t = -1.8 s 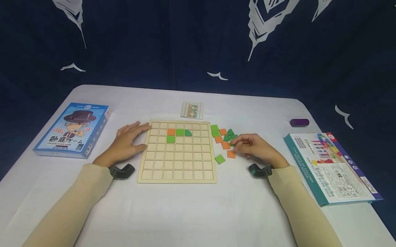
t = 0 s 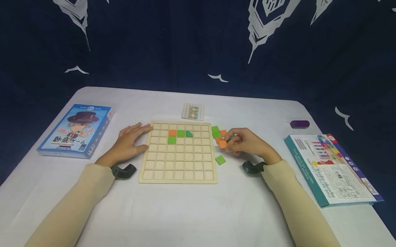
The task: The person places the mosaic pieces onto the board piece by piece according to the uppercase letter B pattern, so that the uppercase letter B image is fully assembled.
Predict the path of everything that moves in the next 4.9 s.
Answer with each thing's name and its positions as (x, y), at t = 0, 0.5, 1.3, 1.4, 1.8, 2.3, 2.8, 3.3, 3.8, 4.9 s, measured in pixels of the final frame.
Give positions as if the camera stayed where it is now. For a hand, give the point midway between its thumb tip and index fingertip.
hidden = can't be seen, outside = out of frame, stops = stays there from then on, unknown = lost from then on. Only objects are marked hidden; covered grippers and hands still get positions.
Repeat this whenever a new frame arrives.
orange square tile: (223, 143) (200, 139) (180, 142) (178, 144) (172, 147) stops
right hand: (230, 147) (207, 141) (187, 144) (185, 145) (180, 148) (178, 149) (178, 148) (197, 144) (218, 145) (228, 152)

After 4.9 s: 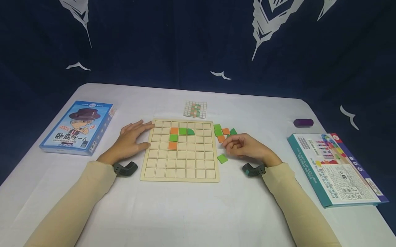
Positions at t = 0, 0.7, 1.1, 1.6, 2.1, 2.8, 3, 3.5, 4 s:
light green square tile: (222, 158) (222, 158) (223, 158) (221, 154) (213, 149) (193, 143) (189, 142) (184, 145) (182, 146)
right hand: (230, 151) (231, 159) (231, 159) (231, 154) (222, 150) (201, 145) (196, 143) (191, 147) (189, 148)

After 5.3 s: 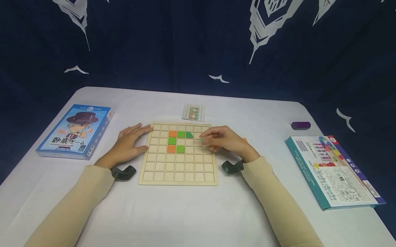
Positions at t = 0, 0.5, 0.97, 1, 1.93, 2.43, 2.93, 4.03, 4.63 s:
orange square tile: (226, 147) (226, 147) (226, 147) (226, 147) (226, 147) (226, 147) (221, 143) (194, 139) (190, 141)
right hand: (207, 140) (227, 139) (232, 140) (232, 141) (234, 150) (234, 150) (229, 145) (200, 140) (197, 142)

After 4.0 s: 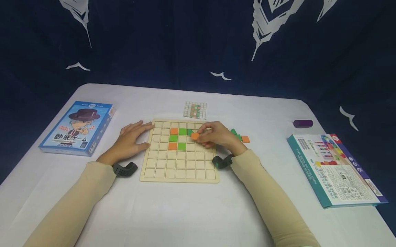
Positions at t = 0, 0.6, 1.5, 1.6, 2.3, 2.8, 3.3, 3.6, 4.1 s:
right hand: (202, 138) (199, 140) (199, 138) (201, 137) (236, 123) (243, 124) (242, 128) (240, 129) (238, 134)

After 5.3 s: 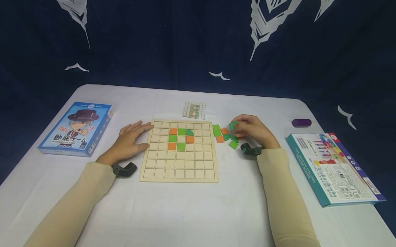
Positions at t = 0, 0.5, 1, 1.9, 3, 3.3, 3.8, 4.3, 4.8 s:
dark green quarter-circle tile: (233, 126) (221, 126) (209, 128) (193, 142) (189, 147) stops
right hand: (238, 125) (227, 125) (215, 127) (200, 142) (195, 145) (196, 145) (208, 134) (228, 136) (240, 138)

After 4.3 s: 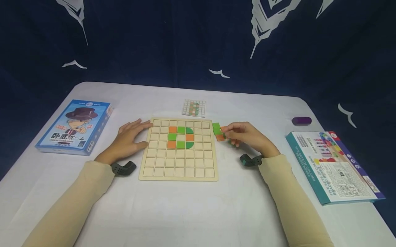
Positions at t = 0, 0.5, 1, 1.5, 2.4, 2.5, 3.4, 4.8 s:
light green square tile: (233, 142) (233, 142) (233, 142) (233, 144) (230, 144) (228, 144) (206, 145) (176, 151)
right hand: (228, 135) (240, 137) (240, 141) (238, 145) (238, 146) (235, 146) (212, 147) (184, 153)

